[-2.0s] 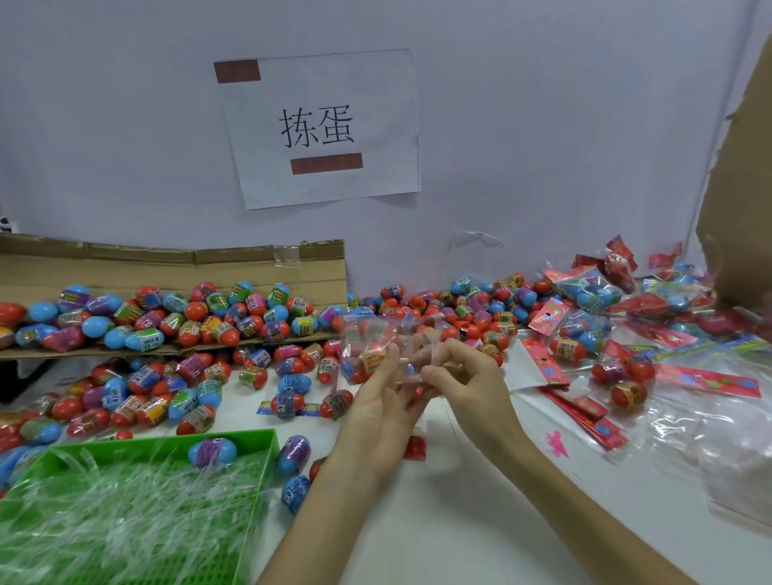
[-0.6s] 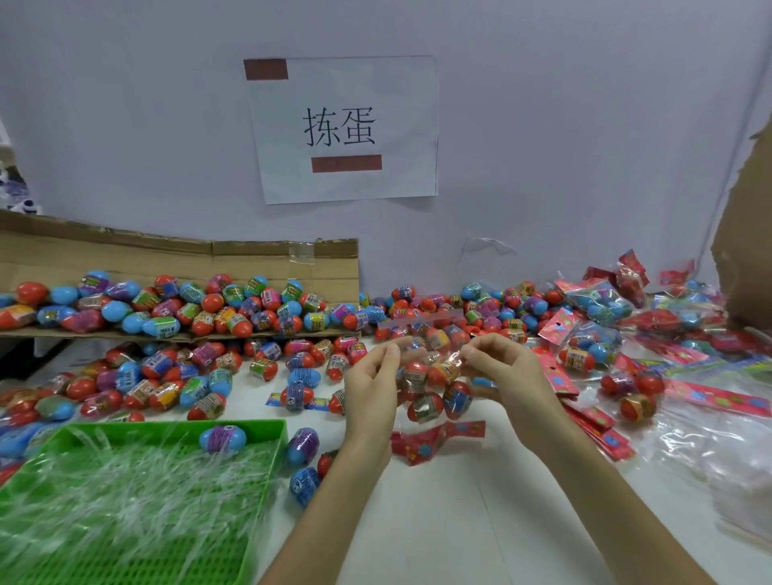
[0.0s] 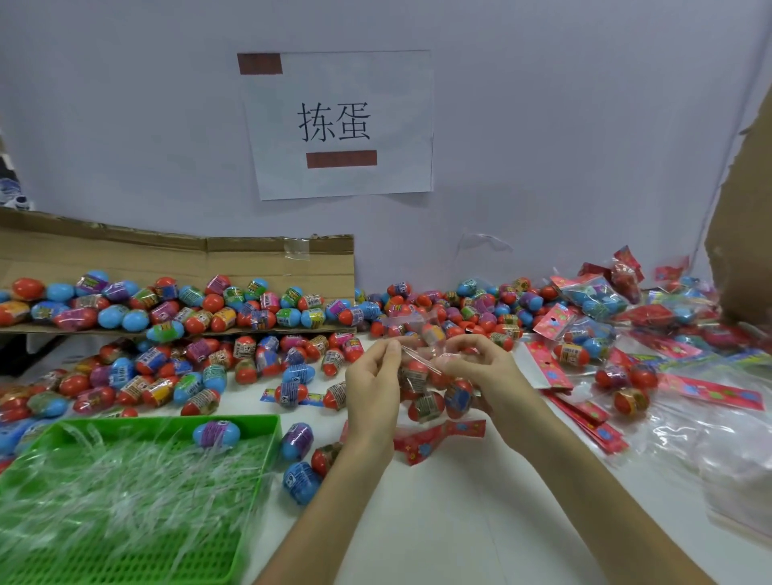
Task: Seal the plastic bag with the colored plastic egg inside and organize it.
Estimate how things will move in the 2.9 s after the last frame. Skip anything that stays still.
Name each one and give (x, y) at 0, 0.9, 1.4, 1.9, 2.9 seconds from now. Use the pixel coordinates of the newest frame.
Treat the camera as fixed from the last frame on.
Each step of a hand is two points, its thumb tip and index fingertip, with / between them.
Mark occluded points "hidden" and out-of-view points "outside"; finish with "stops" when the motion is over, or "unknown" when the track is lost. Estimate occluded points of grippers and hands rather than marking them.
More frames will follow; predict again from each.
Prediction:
clear red-header bag filled with eggs: (432, 391) (438, 389) (449, 412) (457, 423) (456, 431)
left hand: (393, 341)/(418, 338) (389, 346)/(412, 339) (419, 353)/(435, 341) (442, 362)/(470, 339) (436, 364)/(458, 343)
right hand: (431, 359)/(440, 343) (457, 345)/(456, 346) (441, 347)/(441, 338) (438, 349)/(435, 339) (449, 341)/(448, 344)

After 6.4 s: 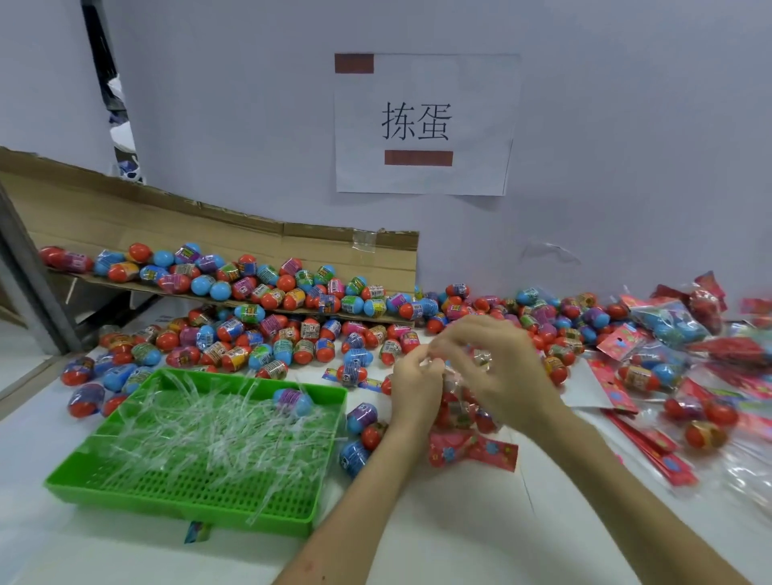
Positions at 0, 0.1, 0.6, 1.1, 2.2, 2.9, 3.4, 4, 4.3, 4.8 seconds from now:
clear red-header bag filled with eggs: (464, 413) (468, 408) (475, 396) (485, 396) (497, 379) (492, 380) (502, 386) (511, 391) (514, 388) (504, 384)
left hand: (440, 362)/(456, 350) (439, 359)/(453, 345) (447, 341)/(461, 340) (458, 336)/(474, 335) (478, 341)/(485, 328) (463, 343)/(483, 330) (468, 349)/(471, 353) (505, 372)/(482, 361) (498, 376)/(492, 346) (493, 368)/(491, 344)
right hand: (450, 339)/(439, 341) (496, 327)/(485, 319) (518, 347)/(508, 351) (504, 357)/(497, 359) (524, 340)/(508, 330) (518, 343)/(515, 341) (527, 357)/(539, 366) (536, 356)/(545, 364) (543, 359)/(558, 370) (508, 357)/(533, 363)

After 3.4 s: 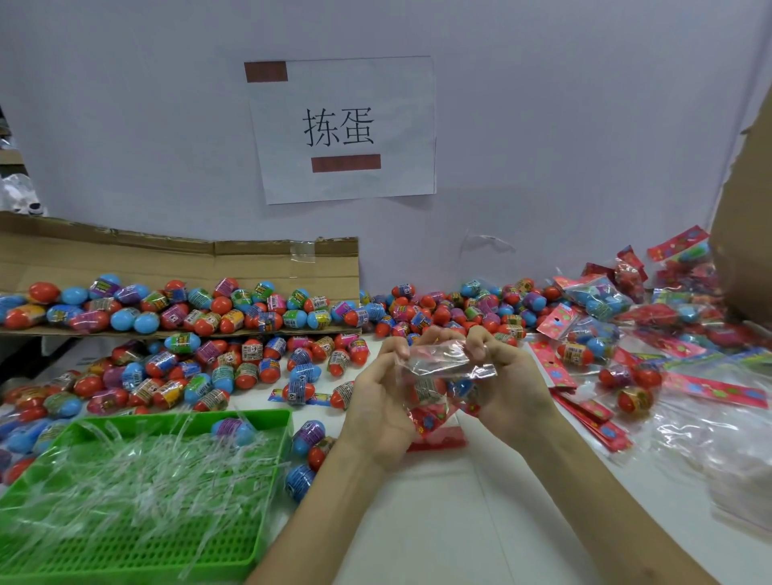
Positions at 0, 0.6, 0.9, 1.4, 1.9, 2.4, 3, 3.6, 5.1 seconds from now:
clear red-header bag filled with eggs: (444, 384) (451, 387) (454, 384) (444, 382) (437, 365) (413, 360) (416, 357) (434, 352) (437, 341)
left hand: (409, 351)/(410, 354) (443, 370)/(421, 361) (436, 375)/(429, 345) (432, 367)/(429, 343) (416, 352)/(431, 321) (395, 349)/(388, 316) (406, 344)/(398, 326) (419, 349)/(407, 340) (410, 348)/(414, 340)
right hand: (465, 351)/(475, 359) (473, 349)/(480, 356) (480, 351)/(492, 360) (444, 354)/(470, 356) (467, 339)/(441, 307) (449, 355)/(440, 301) (450, 335)/(445, 333) (448, 335)/(445, 338) (465, 339)/(456, 333)

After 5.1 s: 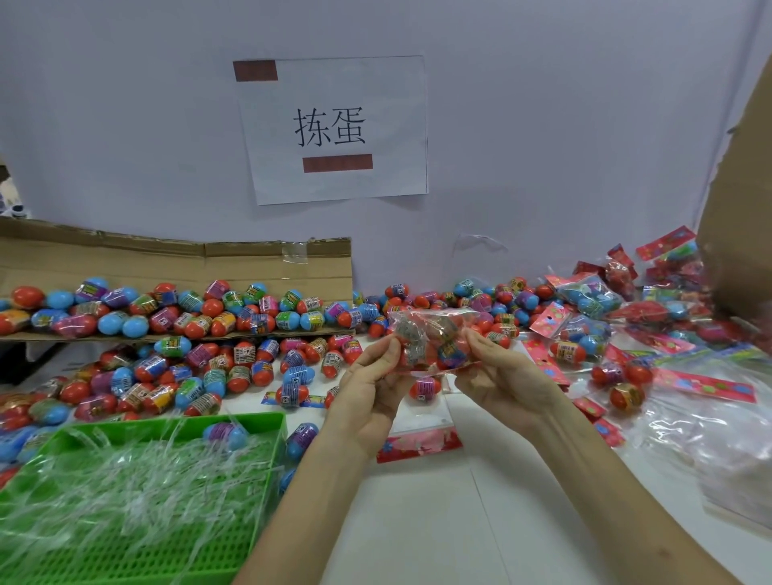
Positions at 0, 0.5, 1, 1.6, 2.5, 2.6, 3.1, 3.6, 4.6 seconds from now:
clear red-header bag filled with eggs: (431, 341) (414, 333) (421, 368) (428, 376) (434, 389) (438, 388) (443, 389) stops
left hand: (404, 349)/(408, 341) (383, 347)/(385, 326) (394, 335)/(400, 329) (402, 341)/(406, 343) (413, 347)/(417, 341) (415, 350)/(417, 338) (418, 355)/(417, 337) (418, 349)/(424, 354) (429, 354)/(433, 358)
right hand: (459, 339)/(450, 333) (444, 332)/(435, 330) (435, 344)/(435, 333) (446, 331)/(444, 343) (433, 345)/(432, 349) (436, 344)/(437, 349) (437, 345)/(437, 339) (433, 346)/(431, 347) (437, 347)/(438, 350)

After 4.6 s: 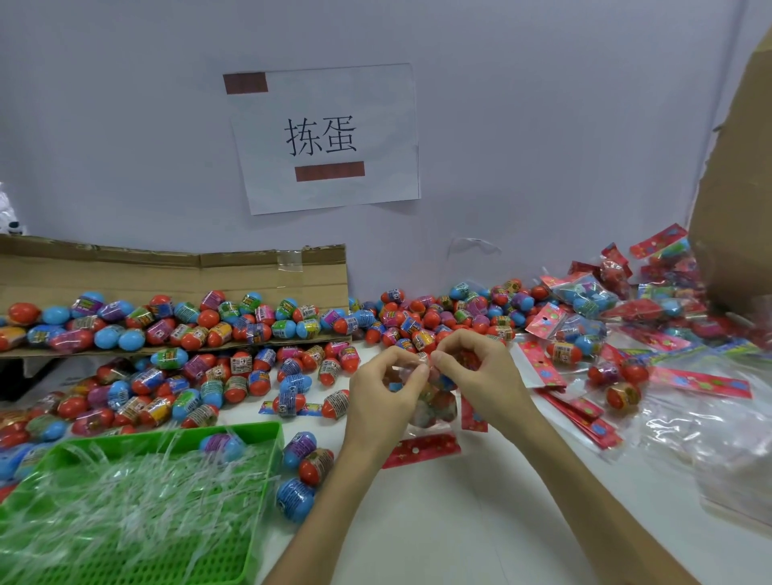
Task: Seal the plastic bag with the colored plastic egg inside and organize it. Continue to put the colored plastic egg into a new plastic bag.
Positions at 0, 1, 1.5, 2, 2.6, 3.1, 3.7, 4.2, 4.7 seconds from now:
clear red-header bag filled with eggs: (437, 398) (439, 402) (647, 202) hidden hidden hidden hidden hidden hidden
clear plastic bag with red header: (419, 439) (419, 439) (419, 439) (419, 439) (419, 439) (432, 427) (407, 362) (418, 363) (417, 362)
blue egg with yellow-green label: hidden hidden (472, 374) (468, 370) (475, 368) (486, 364) hidden hidden hidden
blue egg with blue label: hidden hidden (412, 375) (403, 383) (402, 378) (389, 401) stops
left hand: (424, 360)/(428, 363) (404, 352)/(420, 347) (399, 351)/(413, 347) (413, 382)/(421, 369) (404, 375)/(416, 365) (461, 442)/(444, 407) (366, 341)/(385, 333) (371, 331)/(393, 339) (396, 345)/(391, 333)
right hand: (432, 352)/(433, 355) (446, 364)/(441, 358) (548, 311)/(569, 281) (455, 373)/(457, 354) (464, 378)/(476, 352) (468, 369)/(475, 346) (428, 357)/(431, 324) (452, 348)/(452, 334) (453, 353)/(450, 346)

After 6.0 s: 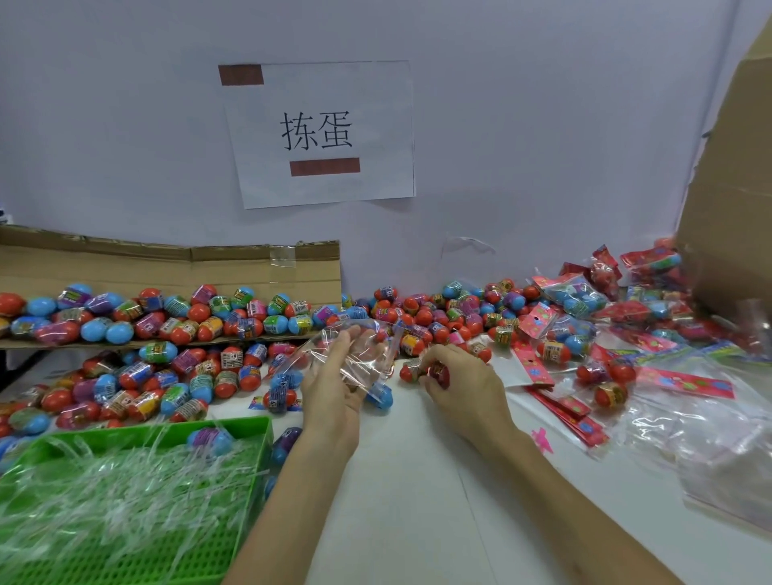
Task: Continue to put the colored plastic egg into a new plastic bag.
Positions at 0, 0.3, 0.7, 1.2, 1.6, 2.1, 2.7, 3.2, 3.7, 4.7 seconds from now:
clear plastic bag with red header: (344, 359) (340, 361) (333, 356) (348, 356) (364, 362) (363, 364) (366, 354) (357, 354) (314, 347) (284, 358)
red egg with brown-green label: (411, 373) (412, 373) (419, 338) (403, 357) (404, 349) (394, 361) (367, 354) (346, 354) (314, 351) (278, 356)
red egg with purple label: (438, 374) (436, 376) (456, 344) (439, 362) (443, 357) (431, 359) (438, 347) (410, 358) (352, 350) (322, 351)
blue egg with blue label: (379, 396) (379, 396) (379, 396) (379, 396) (379, 396) (379, 396) (379, 396) (379, 396) (379, 396) (384, 414)
left hand: (351, 334)/(355, 332) (350, 334)/(355, 332) (339, 333)/(343, 333) (355, 336)/(378, 334) (378, 342)/(392, 338) (391, 340)/(408, 342) (405, 349)/(417, 351) (373, 337)/(396, 341) (345, 332)/(357, 329) (311, 337)/(312, 339)
right hand: (424, 375)/(421, 364) (424, 375)/(416, 355) (429, 341)/(435, 325) (408, 366)/(417, 357) (411, 358)/(418, 342) (409, 366)/(405, 344) (415, 365)/(418, 337) (405, 366)/(399, 345) (412, 369)/(397, 324) (369, 416)/(344, 367)

